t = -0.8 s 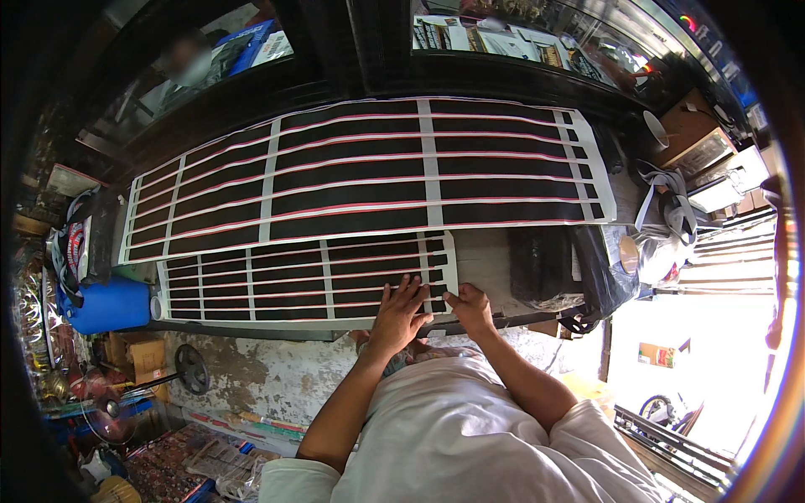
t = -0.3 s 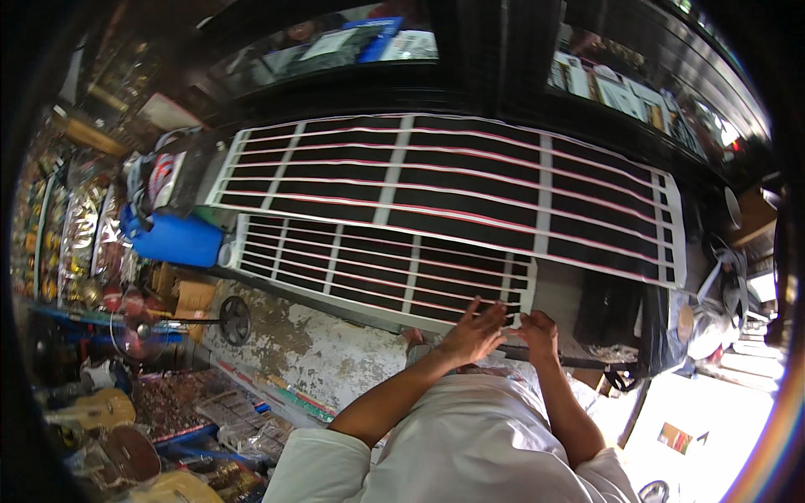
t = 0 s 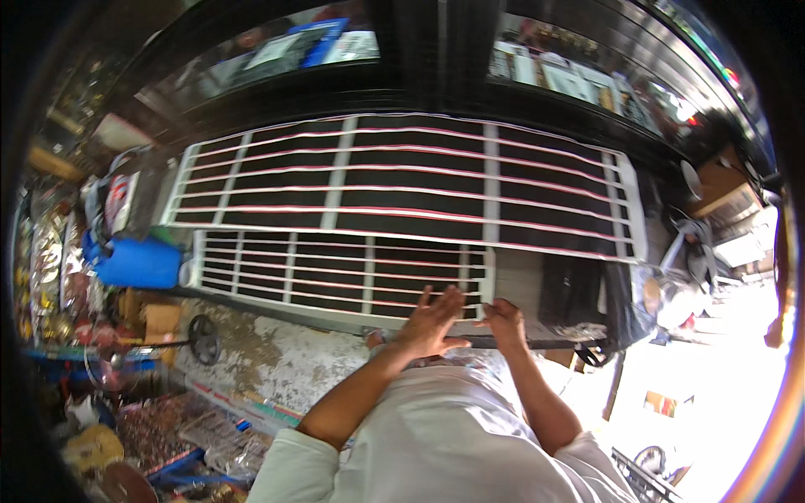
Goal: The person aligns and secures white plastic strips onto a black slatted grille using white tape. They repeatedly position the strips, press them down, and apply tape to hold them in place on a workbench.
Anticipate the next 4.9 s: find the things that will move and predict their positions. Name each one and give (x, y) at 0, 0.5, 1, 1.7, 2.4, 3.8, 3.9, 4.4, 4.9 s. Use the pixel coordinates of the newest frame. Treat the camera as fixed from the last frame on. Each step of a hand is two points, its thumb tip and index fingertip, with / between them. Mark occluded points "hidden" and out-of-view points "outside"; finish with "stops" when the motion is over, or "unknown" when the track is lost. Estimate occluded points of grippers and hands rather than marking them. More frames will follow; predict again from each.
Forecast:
black slatted grille with white strips: (331, 273) (331, 273) (331, 273) (325, 281) (353, 285) (441, 149) (422, 156) (417, 171) (421, 175)
left hand: (466, 344)/(464, 299) (458, 322)/(462, 304) (475, 342)/(485, 314) (223, 298)/(223, 301) (222, 262)/(219, 259) (184, 171)/(189, 171) (186, 185)/(189, 183) (181, 200)/(185, 198) (261, 214)/(246, 186)
right hand: (485, 305)/(485, 313) (483, 306)/(481, 309) (514, 319)/(514, 319) (514, 316)/(518, 316) (504, 324)/(510, 325) (687, 249)/(690, 245) (640, 233)/(641, 229) (634, 253)/(636, 251) (571, 225)/(597, 254)

